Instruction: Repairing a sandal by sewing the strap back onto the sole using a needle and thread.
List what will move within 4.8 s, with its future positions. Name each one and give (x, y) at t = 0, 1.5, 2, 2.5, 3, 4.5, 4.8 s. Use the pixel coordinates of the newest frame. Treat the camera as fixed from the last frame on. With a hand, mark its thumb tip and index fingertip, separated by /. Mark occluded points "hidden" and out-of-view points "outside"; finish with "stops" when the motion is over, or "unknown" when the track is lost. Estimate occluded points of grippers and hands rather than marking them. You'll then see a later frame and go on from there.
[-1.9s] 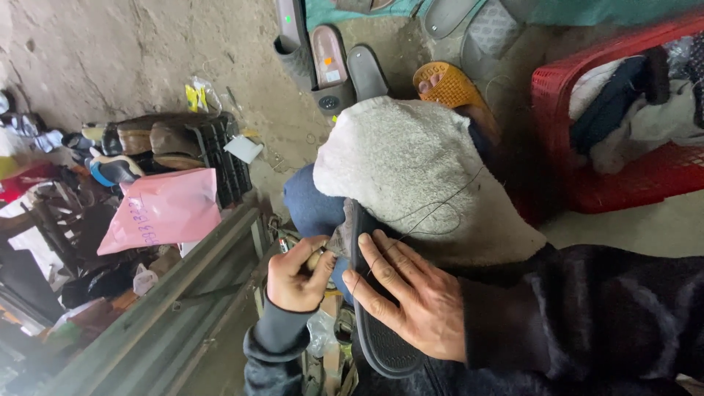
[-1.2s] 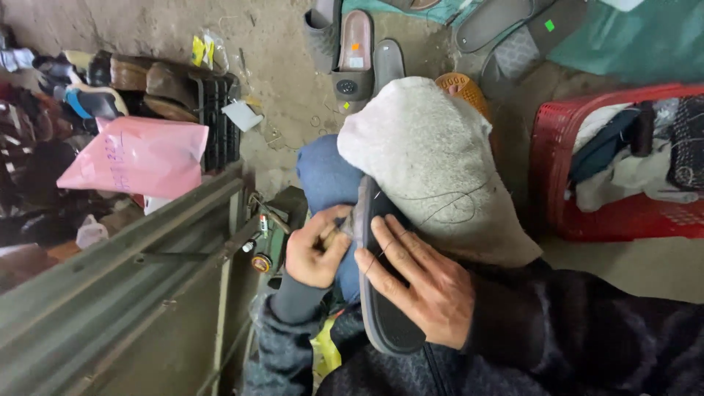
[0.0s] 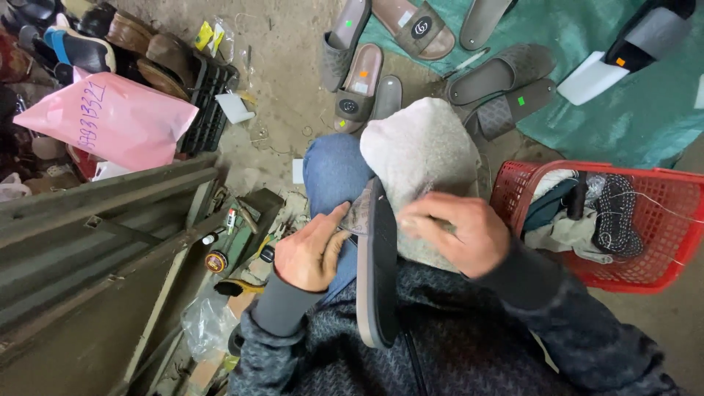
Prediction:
gray-brown slide sandal: (376, 262) (365, 264) (379, 260) (356, 274) (358, 274) (395, 253) (401, 247)
sewing awl: hidden (320, 233) (295, 267) (302, 268) (315, 250) (344, 238) (315, 245)
thin black thread: hidden hidden hidden (322, 249) (335, 239) hidden (419, 205)
left hand: (344, 232)/(348, 206) (335, 229)/(311, 227) (315, 272)/(282, 257) (317, 260)/(312, 267) (333, 243)/(337, 236) (347, 230)/(340, 238) (345, 230)/(342, 221)
right hand: (411, 221)/(396, 222) (394, 203)/(382, 206) (419, 221)/(397, 213) (434, 290)/(425, 296) (360, 333)/(367, 253) (409, 280)/(406, 221) (422, 269)/(414, 214)

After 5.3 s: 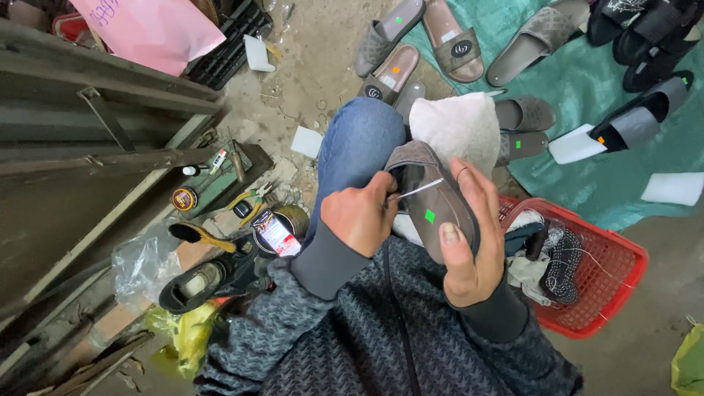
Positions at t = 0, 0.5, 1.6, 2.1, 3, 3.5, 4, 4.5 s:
gray-brown slide sandal: (432, 202) (439, 204) (403, 212) (419, 206) (491, 184) (506, 189) (516, 191) (528, 188)
sewing awl: (400, 196) (402, 193) (348, 236) (323, 189) hidden hidden hidden hidden
left hand: (389, 200)/(386, 193) (390, 193)/(385, 198) (366, 232)/(384, 229) (318, 209)/(324, 192) (410, 208)/(442, 178) (434, 205)/(453, 175) (446, 201)/(462, 173) (452, 200)/(463, 174)
right hand: (447, 228)/(462, 173) (463, 227)/(475, 173) unknown

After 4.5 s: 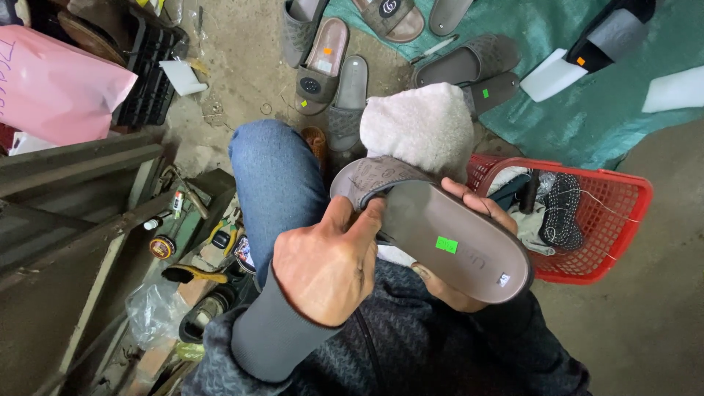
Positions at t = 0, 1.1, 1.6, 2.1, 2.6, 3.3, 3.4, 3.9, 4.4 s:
gray-brown slide sandal: (431, 228) (367, 247) (379, 233) (349, 252) (370, 233) (356, 242) (347, 244) (300, 255) (316, 267)
sewing awl: hidden (293, 223) (308, 208) (256, 235) (271, 216) (272, 224) (262, 226) (257, 230) (263, 236)
thin black thread: hidden (391, 201) (391, 201) (391, 201) (391, 201) (391, 201) (391, 201) (339, 198) (333, 206)
left hand: (372, 236)/(379, 202) (279, 232)/(295, 218) (297, 220)/(305, 209) (263, 247)/(252, 226) (284, 216)/(279, 216) (287, 217)/(288, 222) (274, 224)/(279, 222) (266, 227)/(274, 215) (284, 237)/(300, 211)
right hand: (434, 253)/(472, 200) (347, 253)/(343, 223) (358, 245)/(352, 213) (336, 263)/(317, 231) (344, 257)/(332, 221) (335, 263)/(324, 226) (321, 269)/(311, 232) (354, 194)/(362, 182) (362, 232)/(349, 231)

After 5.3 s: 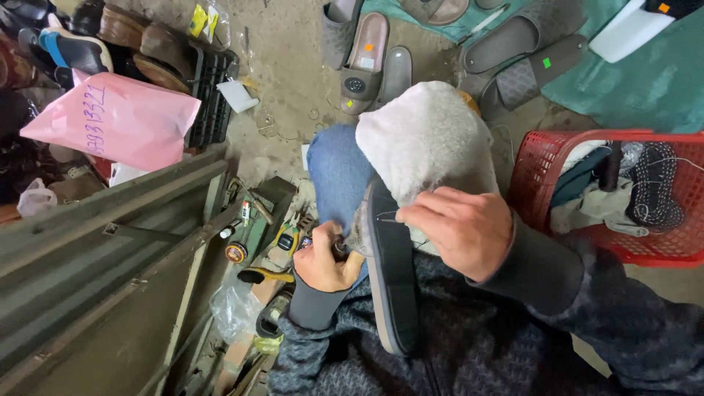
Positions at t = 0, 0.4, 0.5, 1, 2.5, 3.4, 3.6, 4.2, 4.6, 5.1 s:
gray-brown slide sandal: (388, 264) (387, 260) (387, 260) (387, 260) (382, 258) (412, 241) (423, 234) (430, 222) (391, 246) (408, 242)
sewing awl: (340, 246) (299, 288) (307, 285) (317, 274) (348, 304) (358, 243) (347, 233) (345, 241) (361, 289) (338, 264)
thin black thread: (389, 218) (387, 220) (400, 232) (463, 289) (374, 261) hidden hidden (462, 178) (432, 188) (446, 158)
left hand: (367, 245)/(339, 233) (324, 289)/(299, 284) (329, 287)/(303, 285) (332, 265)/(331, 276) (361, 290)/(355, 305) (344, 236)/(349, 214) (355, 219)/(361, 196) (372, 231)/(372, 234) (385, 286)/(394, 285) (350, 262)/(355, 261)
right hand: (406, 215)/(396, 217) (410, 219)/(400, 213) (422, 234)/(405, 227) (447, 324)/(439, 336) (372, 343)/(376, 247) (426, 293)/(422, 215) (441, 278)/(431, 202) (453, 257)/(438, 182) (517, 204)/(449, 172) (496, 157)/(511, 164)

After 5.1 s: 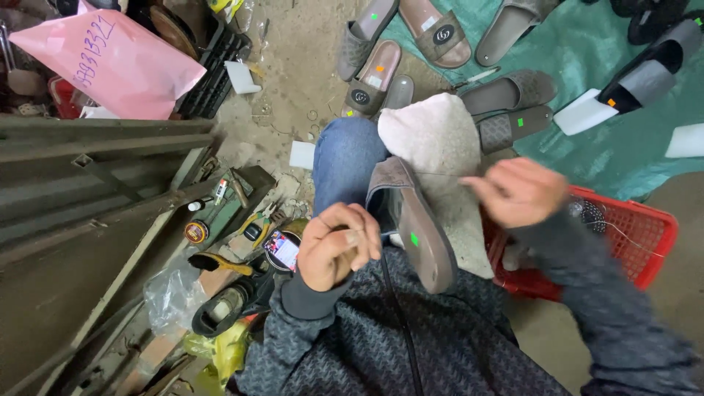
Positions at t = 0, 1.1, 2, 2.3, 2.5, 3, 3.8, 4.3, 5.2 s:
gray-brown slide sandal: (412, 224) (464, 203) (478, 209) (483, 206) (484, 206) (485, 202) (426, 224) (432, 218) (371, 233)
sewing awl: (343, 234) (363, 218) hidden hidden hidden hidden (359, 202) (378, 192) (340, 192)
thin black thread: (438, 175) hidden hidden hidden hidden hidden (464, 191) (464, 191) (449, 164)
left hand: (354, 234)/(360, 234) (346, 254)/(353, 218) (425, 226)/(439, 189) (430, 222)/(444, 185) (431, 222)/(447, 184) (439, 219)/(454, 184) (345, 215)/(358, 200) (369, 198)/(378, 190) (351, 197)/(340, 183)
right hand: (485, 178)/(495, 187) (461, 247)/(523, 180) (472, 256)/(536, 201) (474, 251)/(539, 199) (478, 250)/(540, 199) (501, 240)/(531, 178) (424, 236)/(434, 200) (431, 226)/(438, 195) (490, 170)/(507, 155)

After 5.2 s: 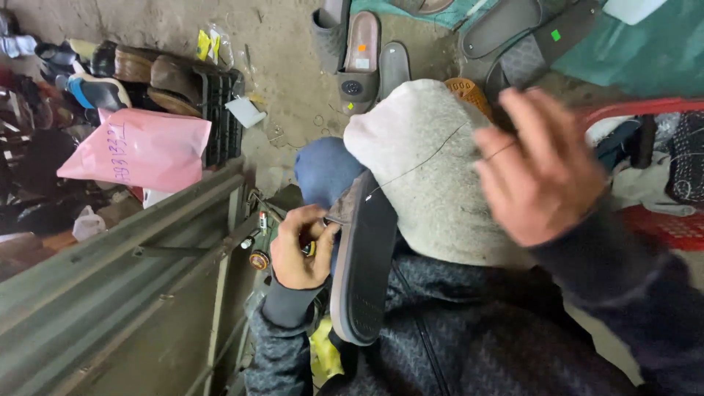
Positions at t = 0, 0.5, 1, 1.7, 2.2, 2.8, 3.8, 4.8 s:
gray-brown slide sandal: (364, 259) (364, 263) (370, 260) (374, 254) (373, 243) (367, 254) (356, 271) (371, 246)
sewing awl: (319, 229) (320, 233) hidden hidden hidden (313, 254) (308, 270) (352, 252)
thin black thread: (427, 161) (455, 147) (438, 163) (409, 174) (386, 183) hidden (328, 225) (418, 210)
left hand: (332, 230)/(316, 220) (328, 229)/(332, 207) (337, 228)/(341, 201) (342, 224)/(346, 196) (344, 214)/(341, 185) (336, 260)/(302, 253) (325, 257)/(328, 252) (354, 240)/(342, 265)
right hand: (476, 154)/(486, 135) (366, 184)/(372, 180) (531, 127)/(544, 124) (407, 221)/(393, 225) (412, 187)/(391, 178) (395, 195)/(380, 194) (378, 354)/(370, 254) (394, 312)/(399, 217)

